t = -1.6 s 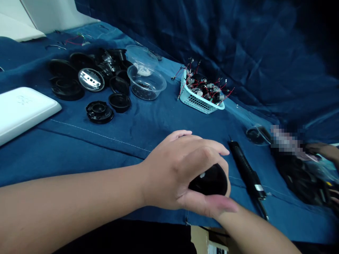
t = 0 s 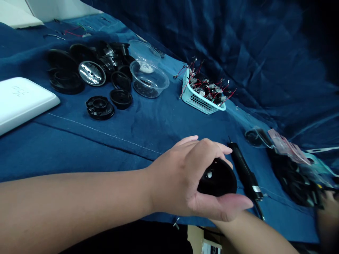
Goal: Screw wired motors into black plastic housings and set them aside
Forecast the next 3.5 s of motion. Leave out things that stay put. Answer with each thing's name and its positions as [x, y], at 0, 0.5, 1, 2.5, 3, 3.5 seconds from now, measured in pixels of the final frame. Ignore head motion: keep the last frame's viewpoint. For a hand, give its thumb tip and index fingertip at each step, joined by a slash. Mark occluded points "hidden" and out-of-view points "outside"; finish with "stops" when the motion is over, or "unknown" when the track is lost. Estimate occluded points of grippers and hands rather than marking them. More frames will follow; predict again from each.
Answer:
black plastic housing with wired motor: [217, 179] [217, 177] [202, 151] [164, 119] stops
black electric screwdriver: [246, 173] [246, 173] [246, 173] [246, 173] [246, 165] [247, 168]
left hand: [261, 223]/[235, 162] [259, 217]/[232, 159] [219, 184]/[207, 133] [168, 107]/[159, 110] unknown

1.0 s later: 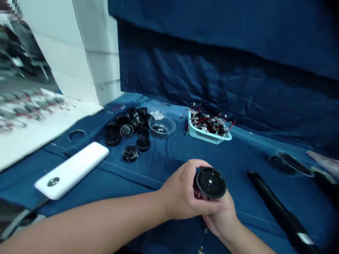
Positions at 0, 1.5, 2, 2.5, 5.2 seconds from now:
black plastic housing with wired motor: [210, 183] [175, 154] stops
black electric screwdriver: [278, 210] [278, 210] [276, 200] [278, 204] [312, 215]
left hand: [228, 217]/[211, 167] [177, 146]/[172, 146] unknown
right hand: [204, 174]/[193, 172] [210, 166]/[207, 166] [258, 192]/[271, 197] [263, 198]/[276, 203] [276, 208]/[267, 181]

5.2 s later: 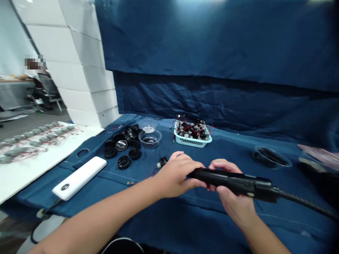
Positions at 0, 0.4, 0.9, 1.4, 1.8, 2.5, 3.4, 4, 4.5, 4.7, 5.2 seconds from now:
black electric screwdriver: [233, 183] [257, 204] [241, 180] [289, 208] [261, 163] [257, 165] [250, 169] [246, 169] [245, 170] stops
left hand: [208, 187]/[207, 173] [211, 195]/[221, 184] [215, 188]/[215, 179] [240, 200]/[231, 183] [185, 154]/[184, 147] [157, 141]/[154, 139] [194, 176]/[189, 176] [196, 182]/[193, 181] stops
right hand: [217, 184]/[214, 166] [228, 196]/[222, 184] [255, 199]/[236, 169] [277, 232]/[268, 206] [276, 151]/[272, 149] unknown

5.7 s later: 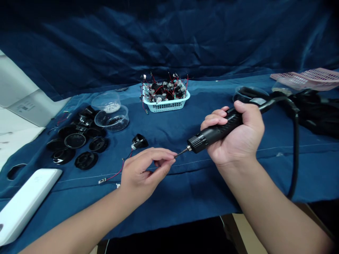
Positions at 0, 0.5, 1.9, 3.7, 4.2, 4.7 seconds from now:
black plastic housing with wired motor: [139, 143] [139, 143] [166, 169] [158, 157] [150, 143] [150, 143]
black electric screwdriver: [227, 125] [234, 120] [213, 146] hidden [223, 113] [212, 119]
left hand: [171, 161]/[174, 160] [145, 140]/[132, 125] [169, 181]/[172, 164] [165, 168]/[160, 159] [143, 130]/[138, 128] [129, 123]/[126, 121]
right hand: [238, 100]/[233, 111] [240, 98]/[236, 108] [218, 115]/[232, 112] unknown

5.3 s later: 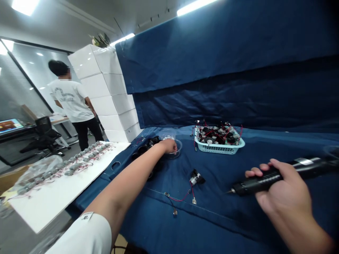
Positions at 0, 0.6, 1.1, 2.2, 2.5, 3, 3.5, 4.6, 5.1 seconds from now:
black electric screwdriver: [278, 176] [276, 176] [285, 176] [302, 183] [299, 182] [298, 183] [295, 185] [298, 182] [316, 180]
small screw: hidden hidden hidden [219, 201] [219, 200] [220, 202] [219, 203] [222, 200] [227, 190]
right hand: [266, 162]/[273, 167] [267, 159]/[271, 166] [278, 159]/[281, 165] [304, 160]/[296, 170] [296, 160]/[301, 172] [297, 161]/[297, 174] [297, 163]/[295, 175] [299, 163]/[298, 173] [314, 159]/[310, 169]

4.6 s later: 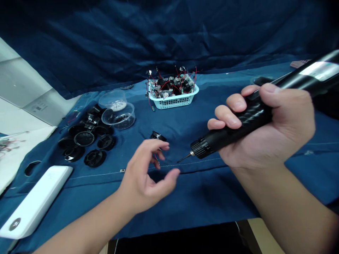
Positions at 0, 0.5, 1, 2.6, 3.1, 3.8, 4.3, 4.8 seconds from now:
black plastic housing with wired motor: [158, 138] [158, 141] [166, 159] [173, 164] [171, 163] [169, 166] [143, 137] [135, 135]
black electric screwdriver: [257, 111] [266, 103] hidden hidden hidden [278, 127] [208, 120] [194, 128]
small screw: [179, 162] [185, 146] hidden hidden hidden hidden hidden hidden
left hand: [172, 164]/[167, 144] [166, 145]/[158, 135] [178, 168]/[170, 151] [182, 173]/[178, 158] [180, 170]/[177, 157] [181, 176]/[176, 167] [152, 133]/[150, 136] [127, 121]/[149, 136]
right hand: [266, 83]/[259, 99] [273, 77]/[262, 93] unknown

